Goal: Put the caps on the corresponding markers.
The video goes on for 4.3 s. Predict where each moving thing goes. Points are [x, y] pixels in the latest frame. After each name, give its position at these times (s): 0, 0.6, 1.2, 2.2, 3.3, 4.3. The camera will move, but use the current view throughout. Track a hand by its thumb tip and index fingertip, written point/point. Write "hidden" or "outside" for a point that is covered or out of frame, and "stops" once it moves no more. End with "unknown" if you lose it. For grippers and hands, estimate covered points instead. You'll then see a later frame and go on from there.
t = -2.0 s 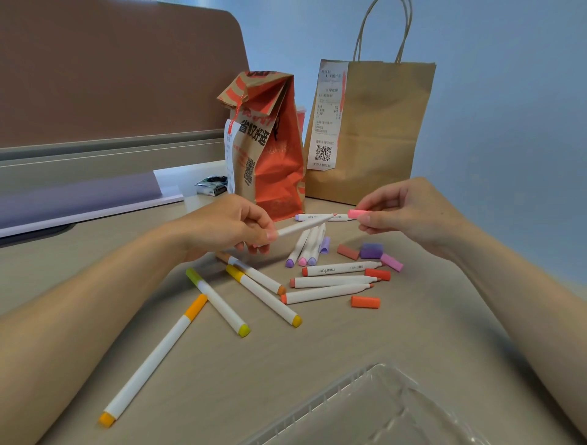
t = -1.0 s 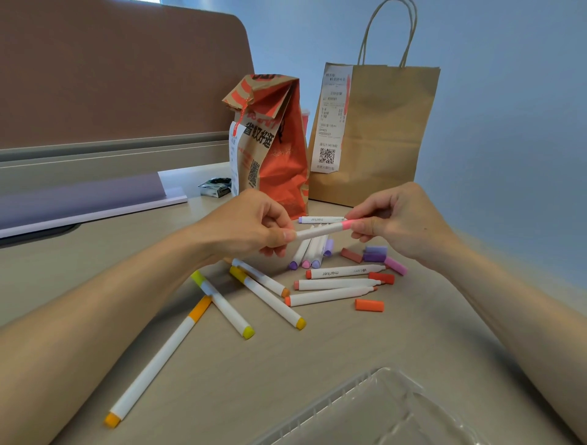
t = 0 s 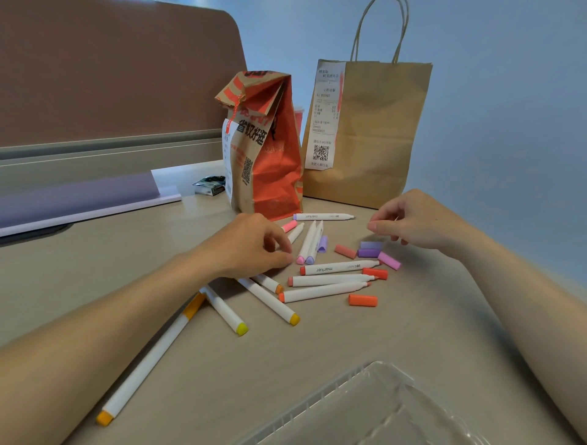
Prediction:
white marker with purple end: [294, 235] [289, 241] [285, 222] [300, 237] [304, 233] [274, 235]
purple cap: [369, 252] [369, 252] [360, 231] [361, 212] [344, 225] hidden
left hand: [297, 256]/[295, 254] [282, 250]/[270, 253] [277, 230]/[273, 244] [285, 241]/[284, 256] [285, 233]/[283, 247] [295, 240]/[304, 235]
right hand: [367, 224]/[368, 231] [370, 228]/[371, 233] [356, 232]/[359, 236] [357, 210]/[349, 209] [340, 227]/[335, 225] [366, 221]/[371, 229]

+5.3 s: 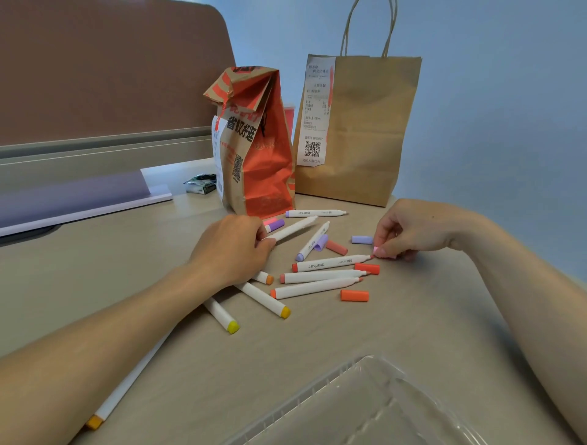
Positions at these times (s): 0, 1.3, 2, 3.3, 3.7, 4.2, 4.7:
white marker with pink end: [290, 230] [300, 198] [299, 199] [300, 215] [273, 226] [278, 228] [284, 229]
pink cap: [378, 251] [356, 195] [364, 185] [345, 210] [301, 222] stops
white marker with periwinkle end: [313, 241] [313, 241] [313, 241] [313, 241] [313, 241] [313, 241] [301, 237]
left hand: [275, 234]/[263, 243] [274, 209]/[273, 202] [275, 208]/[273, 201] [278, 221]/[274, 212] [263, 225]/[262, 227] [280, 241]/[308, 240] [290, 237]/[286, 237]
right hand: [375, 254]/[378, 255] [357, 198]/[358, 192] [357, 187]/[354, 188] [342, 217]/[338, 209] [354, 209]/[352, 197] [364, 211]/[351, 219] [322, 243]/[313, 237]

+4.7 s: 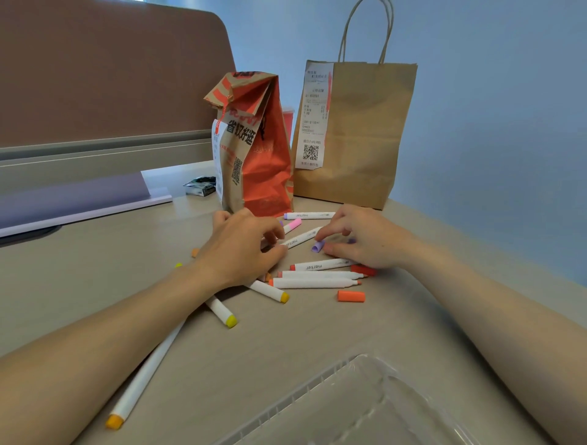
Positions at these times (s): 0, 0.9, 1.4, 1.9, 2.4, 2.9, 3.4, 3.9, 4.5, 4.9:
white marker with periwinkle end: [299, 239] [300, 218] [302, 220] [301, 229] [300, 225] [293, 244] stops
lavender cap: [318, 246] [345, 213] [348, 213] [340, 226] [339, 217] [325, 236] stops
white marker with lavender end: [312, 216] [312, 216] [312, 216] [312, 216] [312, 216] [312, 216] [312, 216] [312, 216] [317, 215] [325, 197]
periwinkle cap: [359, 241] [359, 241] [359, 241] [359, 241] [359, 241] [359, 241] [359, 241] [357, 241] [363, 226] [376, 203]
left hand: [289, 239]/[284, 238] [276, 223]/[275, 221] [277, 225]/[276, 220] [278, 233]/[277, 228] [275, 231]/[275, 229] [267, 235]/[271, 241] [256, 196]/[271, 207] [286, 184]/[297, 186] [309, 212]/[309, 203] [309, 202]/[307, 205]
right hand: [320, 244]/[311, 239] [342, 218]/[343, 214] [345, 217]/[346, 212] [337, 227]/[336, 224] [343, 208]/[338, 212] [366, 221]/[361, 224] [366, 222]/[359, 225] [356, 240]/[354, 237] [357, 225]/[360, 229] [374, 196]/[368, 197]

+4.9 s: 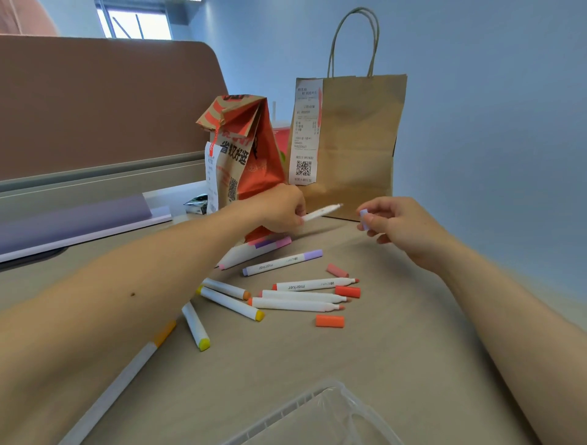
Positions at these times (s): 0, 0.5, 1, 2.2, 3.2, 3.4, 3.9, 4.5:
white marker with lavender end: [316, 214] [279, 242] [275, 250] [274, 262] [218, 230] [211, 228] [227, 244] [255, 252]
periwinkle cap: [364, 219] [346, 220] [346, 233] [320, 230] [323, 235] [323, 237] [322, 241] [325, 250]
left hand: [299, 219]/[299, 222] [266, 253]/[275, 260] [260, 263]/[272, 258] [258, 267]/[272, 267] [201, 239]/[209, 231] [198, 234]/[206, 229] [221, 250]/[225, 244] [249, 258]/[250, 250]
right hand: [362, 212]/[356, 214] [346, 220]/[343, 217] [344, 239]/[337, 228] [326, 227]/[323, 223] [332, 234]/[332, 231] [332, 236]/[331, 233] [332, 241]/[329, 236] [336, 252]/[329, 248]

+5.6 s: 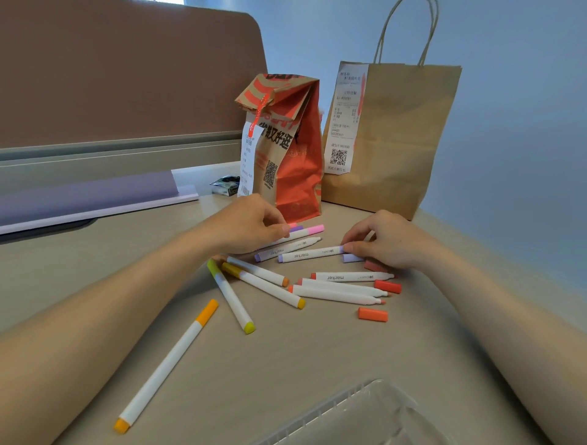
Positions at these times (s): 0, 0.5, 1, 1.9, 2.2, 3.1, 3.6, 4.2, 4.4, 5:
white marker with periwinkle end: [310, 254] [319, 247] [324, 238] [316, 230] [320, 261] [311, 262] stops
lavender cap: [346, 249] [349, 244] [348, 232] [386, 214] [377, 224] [367, 227] [369, 221] [356, 229] [353, 232] [345, 232]
white marker with lavender end: [288, 248] [288, 248] [288, 248] [288, 248] [288, 248] [304, 225] [302, 230] [308, 242] [308, 244] [300, 246]
left hand: [292, 226]/[291, 235] [304, 242]/[292, 242] [310, 244]/[287, 255] [305, 235]/[287, 247] [318, 260]/[296, 264] [297, 228]/[289, 233] [299, 229]/[305, 229] [304, 244]/[312, 249] [307, 242]/[311, 252] [299, 242]/[306, 248]
right hand: [341, 245]/[340, 251] [341, 244]/[339, 249] [347, 228]/[351, 236] [386, 209]/[392, 221] [375, 219]/[380, 230] [365, 225]/[358, 225] [366, 222]/[358, 215] [361, 231]/[353, 225] [358, 234]/[351, 225] [351, 228]/[345, 224]

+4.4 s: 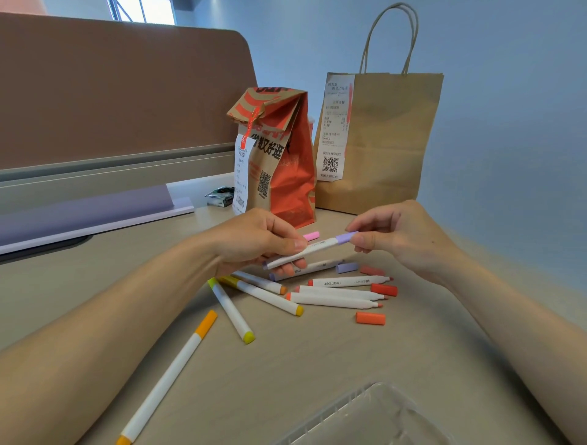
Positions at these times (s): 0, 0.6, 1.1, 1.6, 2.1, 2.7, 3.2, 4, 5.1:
white marker with periwinkle end: [312, 268] [312, 268] [312, 268] [312, 268] [314, 258] [322, 253] [327, 249] [309, 260] [317, 261]
lavender cap: [347, 238] [339, 237] [308, 240] [313, 252] stops
white marker with lavender end: [304, 251] [296, 253] [277, 249] [298, 253] [298, 253] [298, 253] [298, 253] [298, 253] hidden
periwinkle cap: [347, 267] [347, 267] [344, 268] [352, 249] [361, 244] [360, 247] [356, 239] [338, 255] [337, 261]
white marker with red end: [349, 281] [349, 281] [349, 281] [349, 281] [349, 281] [349, 281] [349, 281] [349, 281] [332, 276]
left hand: [302, 249]/[307, 259] [295, 250]/[301, 255] [282, 246]/[279, 248] [291, 241]/[287, 244] [302, 261]/[293, 260] [310, 257]/[304, 255] [313, 257]/[311, 255] [297, 263]/[295, 257] [316, 267]/[308, 272]
right hand: [352, 239]/[345, 231] [345, 234]/[339, 230] [337, 269]/[344, 266] [345, 249]/[350, 255] [367, 252]/[360, 245] [362, 252]/[357, 245] [360, 238]/[355, 236] [367, 238]/[364, 236] [374, 295]/[373, 291]

